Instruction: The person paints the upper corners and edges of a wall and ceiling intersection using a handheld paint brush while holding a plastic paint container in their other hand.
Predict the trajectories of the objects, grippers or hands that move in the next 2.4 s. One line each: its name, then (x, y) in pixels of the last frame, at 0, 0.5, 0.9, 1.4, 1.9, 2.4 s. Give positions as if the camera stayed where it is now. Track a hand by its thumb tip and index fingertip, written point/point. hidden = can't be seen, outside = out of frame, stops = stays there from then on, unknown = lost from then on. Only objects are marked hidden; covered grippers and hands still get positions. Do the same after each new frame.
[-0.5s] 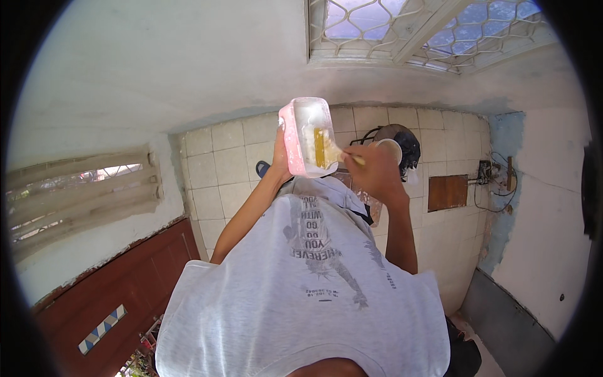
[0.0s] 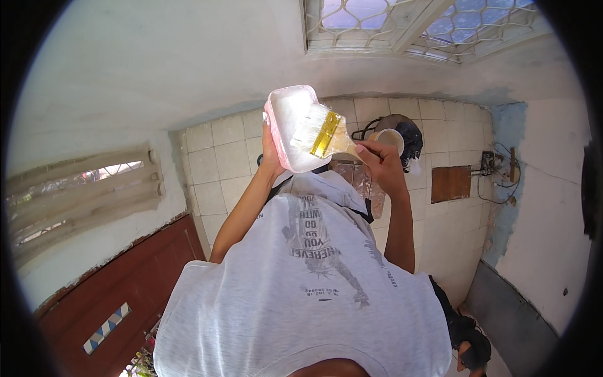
pink plastic paint container: (297, 129) (297, 131) (282, 155) (284, 158) (280, 159) (277, 160)
wide paint brush with yellow band: (327, 135) (346, 135) (351, 131) (341, 81) (335, 79) (336, 75)
left hand: (265, 113)/(297, 104) (265, 120)/(290, 109) (257, 145)/(277, 140) (265, 147)/(281, 146) unknown
right hand: (357, 149)/(354, 146) (362, 155)/(349, 156) (357, 144)/(352, 146) (343, 92)/(341, 99) (336, 87)/(337, 92) (336, 86)/(334, 91)

